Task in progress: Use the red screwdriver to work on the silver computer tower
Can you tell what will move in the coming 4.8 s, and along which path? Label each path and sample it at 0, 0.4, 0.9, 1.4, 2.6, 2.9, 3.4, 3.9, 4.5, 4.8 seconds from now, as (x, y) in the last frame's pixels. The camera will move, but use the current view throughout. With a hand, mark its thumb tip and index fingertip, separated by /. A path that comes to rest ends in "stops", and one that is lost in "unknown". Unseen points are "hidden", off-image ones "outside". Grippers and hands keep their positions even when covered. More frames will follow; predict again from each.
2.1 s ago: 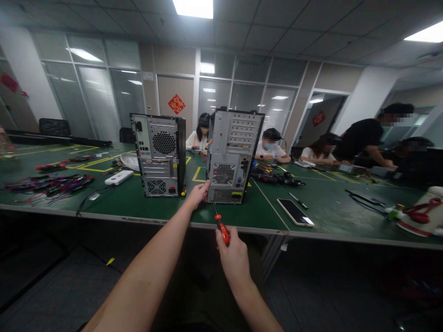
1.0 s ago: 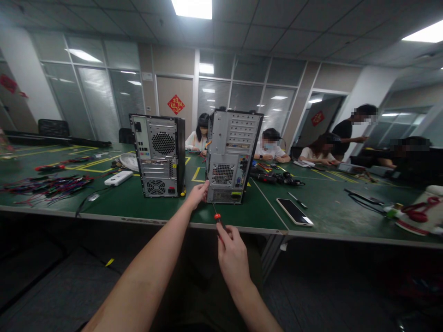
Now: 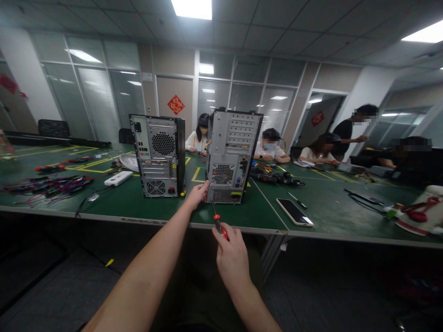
right hand: (222, 240)/(211, 228) (218, 233)/(218, 230) (222, 239)/(212, 231) (218, 233)/(218, 234) (218, 239)/(215, 229) (221, 241)/(213, 231) (217, 236)/(216, 233) (218, 238)/(214, 230) (214, 235)/(215, 231) (217, 240)/(214, 228)

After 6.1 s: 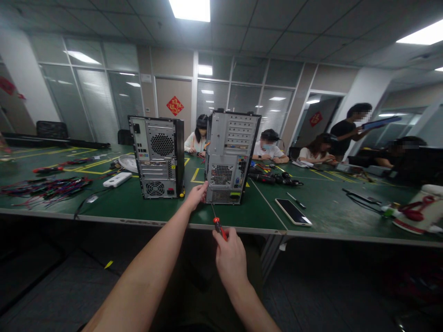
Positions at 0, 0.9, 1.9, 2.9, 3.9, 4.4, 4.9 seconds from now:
right hand: (223, 243)/(213, 232) (212, 233)/(215, 231) (217, 234)/(216, 231) (216, 234)/(218, 233) (217, 235)/(218, 226) stops

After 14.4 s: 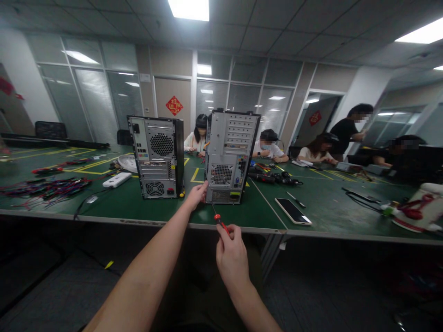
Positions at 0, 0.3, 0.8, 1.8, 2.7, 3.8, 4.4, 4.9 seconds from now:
right hand: (224, 238)/(217, 226) (218, 236)/(216, 226) (218, 236)/(217, 226) (219, 236)/(218, 225) (220, 236)/(218, 225) (222, 237)/(218, 231) (218, 233)/(219, 235) (221, 237)/(217, 229)

